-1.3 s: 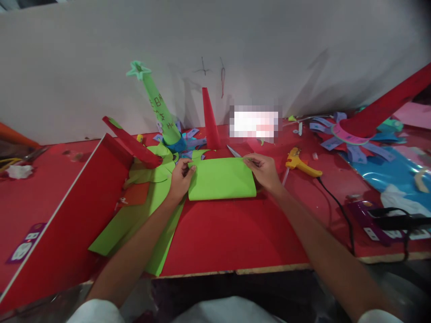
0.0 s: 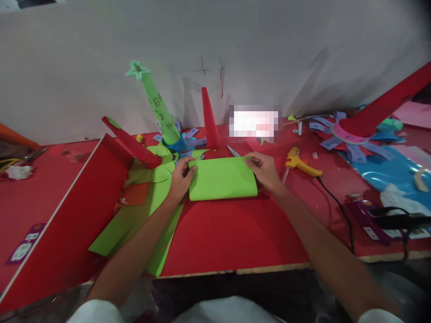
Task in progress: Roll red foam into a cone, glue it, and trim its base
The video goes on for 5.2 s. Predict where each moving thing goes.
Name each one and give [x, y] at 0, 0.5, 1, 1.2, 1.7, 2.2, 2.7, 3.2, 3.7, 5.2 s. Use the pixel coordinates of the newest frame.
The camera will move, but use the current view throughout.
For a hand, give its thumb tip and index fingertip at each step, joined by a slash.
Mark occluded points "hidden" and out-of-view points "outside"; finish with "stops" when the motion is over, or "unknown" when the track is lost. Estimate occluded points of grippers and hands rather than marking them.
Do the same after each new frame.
lime green craft sheet: [223, 179] [223, 179] [223, 179] [220, 183] [221, 192] [223, 203] [230, 215] [227, 203] [223, 174] [224, 171]
left hand: [199, 166]/[195, 161] [198, 167]/[195, 162] [198, 167]/[194, 164] [199, 168]/[195, 166] [201, 172]/[200, 170] [205, 177]/[205, 175] [212, 183]/[213, 181] [199, 164]/[203, 164] [214, 173]/[205, 157] [204, 170]/[200, 169]
right hand: [244, 160]/[242, 162] [243, 159]/[242, 162] [242, 160]/[242, 162] [241, 168]/[241, 167] [238, 179]/[239, 182] [234, 188]/[239, 190] [227, 197]/[244, 193] [229, 188]/[243, 188] [234, 166]/[237, 172] [236, 163]/[240, 170]

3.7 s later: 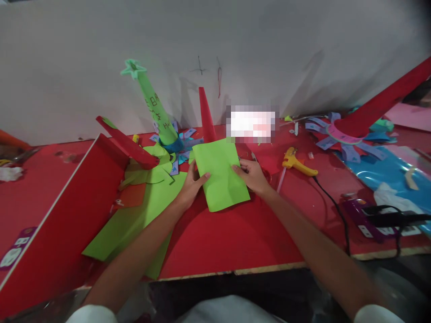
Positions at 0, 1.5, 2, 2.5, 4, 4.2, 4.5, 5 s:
lime green craft sheet: [221, 174] [221, 171] [223, 180] [223, 182] [224, 180] [223, 181] [225, 184] [225, 178]
left hand: [211, 173]/[203, 157] [202, 171]/[198, 170] [213, 182]/[210, 173] [209, 180]/[205, 170] [204, 171]/[199, 183] [203, 171]/[196, 188] [207, 174]/[200, 188] [210, 179]/[202, 190]

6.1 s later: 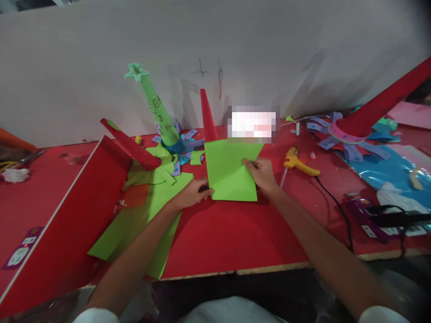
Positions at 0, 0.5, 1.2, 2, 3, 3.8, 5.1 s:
lime green craft sheet: [232, 170] [236, 161] [232, 168] [232, 168] [233, 168] [236, 161] [219, 160]
left hand: [216, 191]/[210, 193] [209, 177]/[204, 180] [207, 175]/[205, 182] [207, 174]/[199, 187] [213, 187]/[211, 190] [209, 182]/[208, 184] [214, 183]/[208, 190]
right hand: [242, 160]/[243, 169] [247, 155]/[250, 164] [243, 159]/[244, 168] [243, 159]/[245, 169] [244, 159]/[244, 167] [249, 154]/[251, 165] [235, 164]/[241, 174]

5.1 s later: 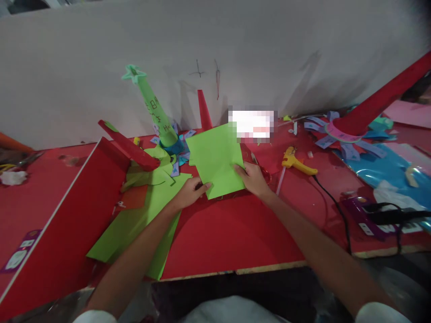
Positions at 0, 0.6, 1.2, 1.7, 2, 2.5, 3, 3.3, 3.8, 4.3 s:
lime green craft sheet: [218, 161] [224, 176] [225, 180] [230, 190] [233, 200] [230, 192] stops
left hand: [213, 184]/[207, 190] [207, 178]/[203, 189] [204, 173]/[197, 186] [208, 176]/[201, 188] [201, 170]/[204, 170] [210, 179]/[202, 191] [204, 172]/[201, 181] [202, 172]/[200, 181] [200, 170]/[203, 171] [207, 176]/[202, 187]

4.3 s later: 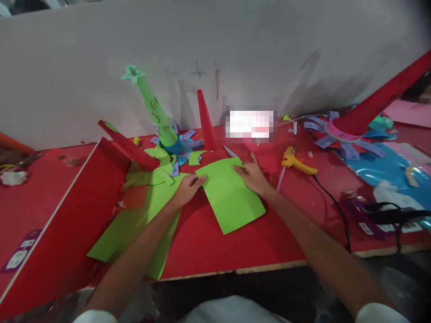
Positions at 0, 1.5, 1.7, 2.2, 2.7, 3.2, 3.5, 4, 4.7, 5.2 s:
lime green craft sheet: [230, 194] [225, 177] [226, 181] [226, 177] [226, 174] [225, 167] [217, 159] [219, 157] [221, 155] [218, 158]
left hand: [207, 176]/[201, 187] [210, 179]/[203, 194] [207, 175]/[201, 191] [210, 179]/[203, 189] [211, 185]/[209, 189] [210, 182]/[204, 188] [208, 179]/[204, 186] [211, 184]/[206, 191] [210, 184]/[209, 194] [208, 179]/[205, 188]
right hand: [232, 165]/[232, 174] [233, 164]/[235, 172] [232, 166]/[234, 174] [234, 163]/[235, 171] [238, 161]/[234, 166] [238, 163]/[238, 171] [233, 164]/[234, 171] [236, 163]/[233, 166] [238, 161]/[235, 167] [235, 163]/[241, 174]

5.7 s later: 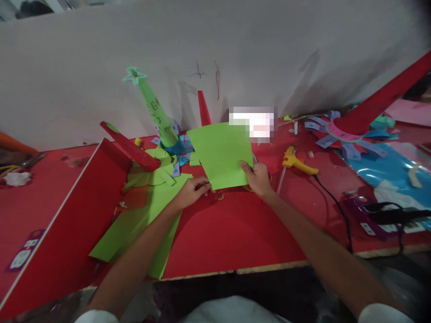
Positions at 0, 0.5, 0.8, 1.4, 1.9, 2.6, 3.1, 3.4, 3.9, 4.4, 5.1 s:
lime green craft sheet: [223, 156] [224, 155] [224, 155] [222, 156] [219, 159] [217, 161] [216, 163] stops
left hand: [212, 184]/[210, 193] [211, 185]/[209, 189] [212, 183]/[208, 189] [211, 181]/[206, 189] [211, 181]/[206, 188] [209, 180]/[204, 186] [210, 180]/[202, 183] [208, 178]/[201, 184] [207, 178]/[201, 182] [206, 176]/[199, 179] [201, 172]/[198, 180]
right hand: [240, 161]/[236, 166] [241, 162]/[238, 167] [242, 162]/[242, 172] [240, 163]/[235, 166] [239, 164]/[234, 165] [237, 165]/[234, 168] [235, 166]/[233, 172] [235, 166]/[234, 173] stops

